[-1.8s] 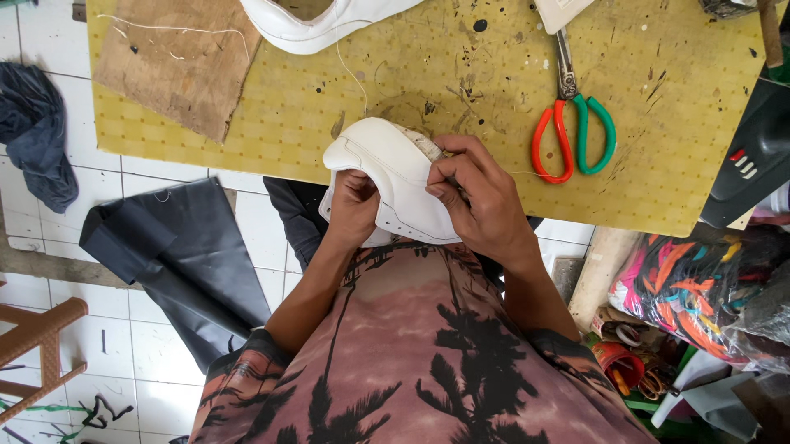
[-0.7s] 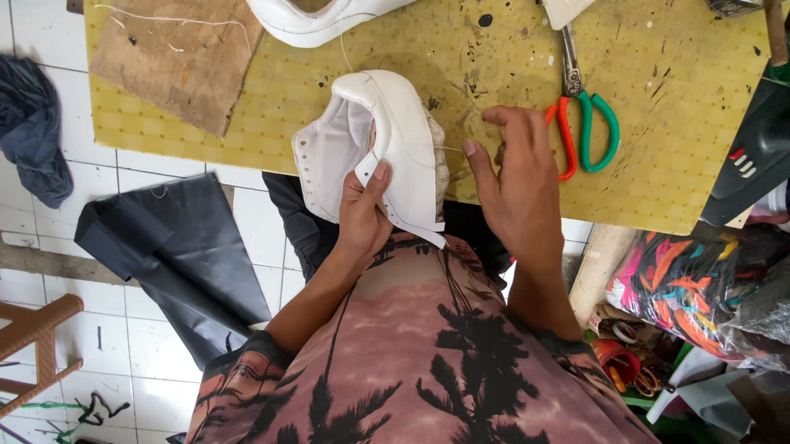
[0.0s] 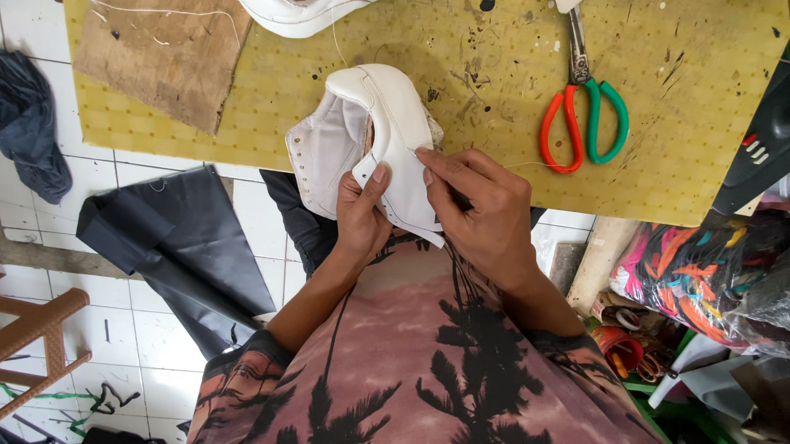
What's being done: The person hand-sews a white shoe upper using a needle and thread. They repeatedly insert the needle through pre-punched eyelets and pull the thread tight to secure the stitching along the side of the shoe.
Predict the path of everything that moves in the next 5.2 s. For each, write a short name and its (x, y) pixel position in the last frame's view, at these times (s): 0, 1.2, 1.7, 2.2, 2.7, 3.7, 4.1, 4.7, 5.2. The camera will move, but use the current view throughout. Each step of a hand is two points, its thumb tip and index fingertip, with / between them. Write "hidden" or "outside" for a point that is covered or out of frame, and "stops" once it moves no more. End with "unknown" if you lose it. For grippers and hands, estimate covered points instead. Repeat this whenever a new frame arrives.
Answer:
white shoe upper: (380, 143) (379, 143) (387, 146) (392, 154) (404, 160) (411, 157) (415, 154) (413, 158) (413, 161)
needle with white thread: (422, 154) (422, 155) (429, 154) (434, 152) (449, 157) (443, 149) (443, 144) (443, 148) (443, 154)
left hand: (383, 161)/(402, 157) (384, 162)/(401, 155) (399, 183)/(407, 196) (358, 146)/(400, 128) (374, 149)/(383, 152) (425, 163)/(428, 152) (422, 161)/(425, 154) (430, 166)/(431, 160) (421, 156)/(432, 167)
right hand: (429, 171)/(414, 162) (435, 167)/(416, 162) (445, 169)/(435, 174) (448, 159)/(446, 164) (458, 164)/(458, 164) (452, 161)/(455, 160) (454, 150)/(453, 152) (452, 151)/(447, 158) (454, 161)/(450, 163)

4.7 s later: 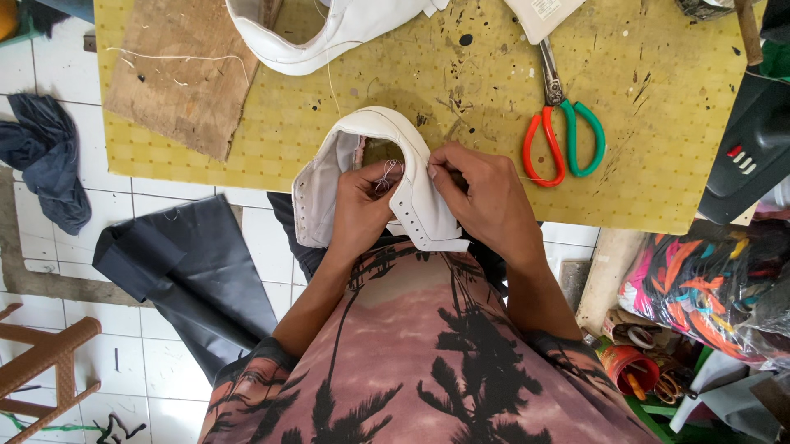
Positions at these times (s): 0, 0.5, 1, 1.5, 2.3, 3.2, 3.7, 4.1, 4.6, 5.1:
white shoe upper: (401, 176) (402, 178) (396, 175) (395, 173) (380, 171) (379, 174) (377, 175) (381, 176) (382, 176) (388, 181)
needle with white thread: (428, 166) (429, 171) (432, 168) (434, 171) (419, 166) (463, 163) (451, 194) (446, 209) (433, 193) (427, 204)
left hand: (418, 183)/(419, 178) (410, 174)/(420, 183) (422, 184)/(402, 188) (422, 184)/(418, 182) (407, 180)/(395, 181) (398, 190)/(387, 187) (388, 183)/(371, 192) (394, 185)/(374, 198) (393, 184)/(376, 195) (315, 162)/(337, 174)
right hand: (436, 168)/(431, 175) (438, 177)/(435, 180) (440, 171)/(430, 180) (442, 170)/(437, 176) (439, 210)/(413, 188) (411, 190)/(426, 161) (440, 202)/(441, 208) (439, 216)/(436, 225) (429, 202)/(434, 207) (424, 207)/(428, 217)

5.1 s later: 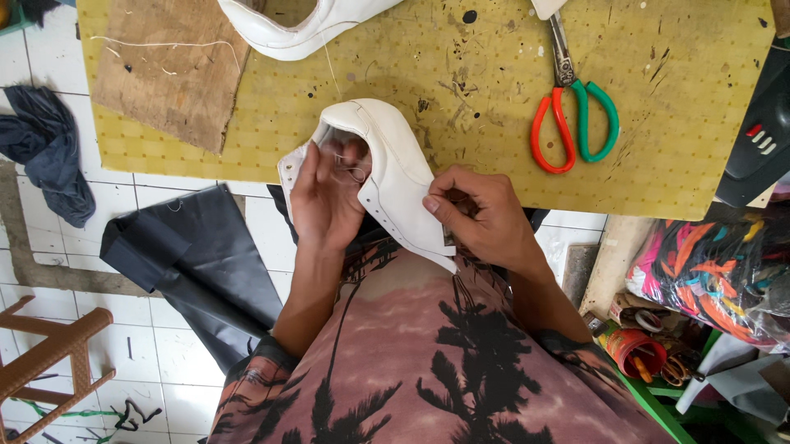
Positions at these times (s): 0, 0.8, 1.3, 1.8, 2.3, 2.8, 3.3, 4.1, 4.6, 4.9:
white shoe upper: (389, 173) (386, 182) (381, 180) (360, 158) (336, 163) (343, 166) (347, 166) (351, 169) stops
needle with white thread: (430, 197) (423, 204) (415, 204) (392, 184) (386, 211) (424, 149) (442, 136) (444, 140) (439, 148) (441, 150)
left hand: (312, 153)/(336, 165) (386, 189)/(395, 178) (389, 191)/(390, 186) (307, 168)/(371, 146) (328, 184)/(358, 182) (327, 181)/(350, 188) (338, 182)/(358, 184) (339, 182)/(356, 191) (337, 173)/(363, 178) (340, 177)/(363, 178)
right hand: (427, 200)/(430, 211) (423, 209)/(425, 219) (415, 207)/(418, 219) (392, 187)/(397, 191) (383, 226)/(395, 224) (439, 141)/(449, 156) (453, 122)/(463, 131) (458, 124)/(470, 140) (452, 131)/(464, 149) (461, 133)/(466, 154)

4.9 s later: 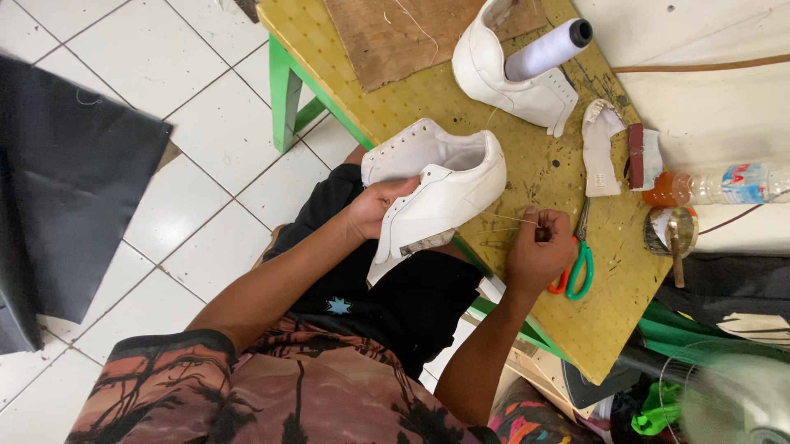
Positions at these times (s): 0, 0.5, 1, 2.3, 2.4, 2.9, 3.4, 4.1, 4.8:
white shoe upper: (438, 187) (429, 176) (432, 173) (428, 146) (427, 148) (423, 149) (420, 151) (430, 155) (434, 144)
needle with white thread: (513, 218) (515, 219) (521, 227) (511, 221) (515, 221) (506, 217) (510, 221) (492, 185) (467, 203)
left hand: (418, 186)/(441, 198) (412, 176)/(438, 190) (427, 173)/(441, 184) (420, 137)/(431, 150) (414, 138)/(426, 151) (411, 131)/(425, 149) (391, 118)/(422, 154) (365, 102)/(432, 157) (429, 198)/(434, 176)
right hand: (539, 216)/(533, 232) (542, 220)/(538, 234) (544, 220)/(541, 232) (529, 217)/(525, 213) (548, 217)/(531, 210) (529, 208)/(530, 206) (523, 211)/(523, 211) (495, 185)/(497, 167) (470, 191)/(471, 176)

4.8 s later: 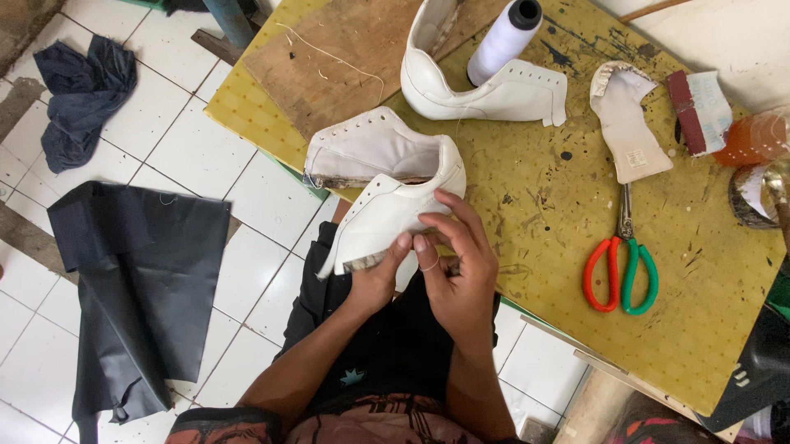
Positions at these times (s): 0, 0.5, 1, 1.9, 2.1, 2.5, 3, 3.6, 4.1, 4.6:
white shoe upper: (389, 191) (392, 188) (391, 194) (393, 191) (393, 191) (390, 192) (391, 192) (389, 198) (427, 221) (434, 225)
needle with white thread: (426, 253) (459, 341) (416, 239) (416, 233) (415, 233) (414, 231) (418, 232) (426, 237) (456, 249) (463, 257)
left hand: (410, 242)/(411, 218) (417, 242)/(391, 209) (422, 248)/(396, 215) (418, 244)/(386, 213) (418, 244)/(384, 213) (417, 249)/(382, 217) (422, 249)/(383, 218) (416, 266)/(388, 240) (413, 277)/(424, 264) (414, 291)/(421, 284)
right hand: (425, 239)/(425, 221) (469, 370)/(459, 346) (427, 259)/(417, 236) (429, 252)/(418, 233) (428, 250)/(417, 231) (428, 251)/(416, 231) (433, 253)/(420, 232) (441, 258)/(427, 239) (470, 257)/(451, 261) (469, 258)/(463, 269)

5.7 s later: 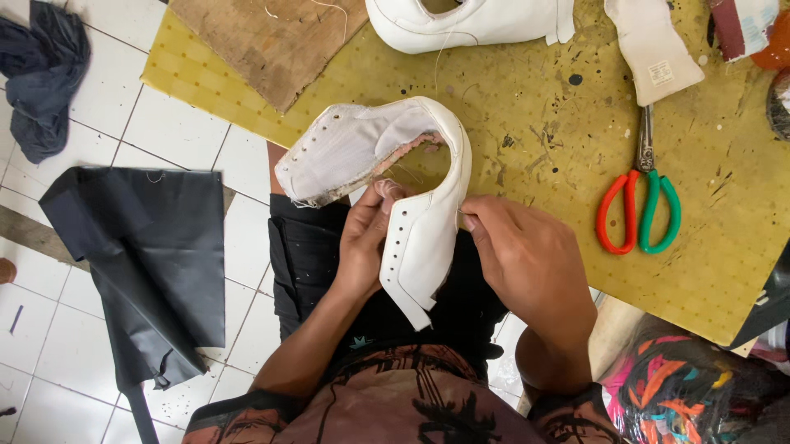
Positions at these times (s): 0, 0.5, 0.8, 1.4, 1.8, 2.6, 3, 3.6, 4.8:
white shoe upper: (413, 195) (414, 192) (414, 191) (413, 194) (411, 192) (404, 190) (408, 189) (399, 179) (394, 186)
needle with white thread: (462, 213) (463, 212) (464, 212) (459, 212) (453, 214) (474, 220) (461, 227) (448, 197) (472, 207)
left hand: (385, 204)/(394, 208) (435, 224)/(432, 218) (391, 199)/(398, 202) (424, 232)/(410, 253) (407, 211)/(418, 234) (439, 234)/(431, 228) (438, 226)/(430, 218) (432, 220)/(424, 210) (417, 231)/(394, 217)
right hand: (470, 221)/(468, 221) (468, 221)/(466, 221) (473, 218)/(469, 219) (465, 221)/(463, 224) (461, 223)/(451, 226) (483, 229)/(476, 233) (464, 241)/(460, 226) (448, 248)/(444, 200) (448, 242)/(445, 247)

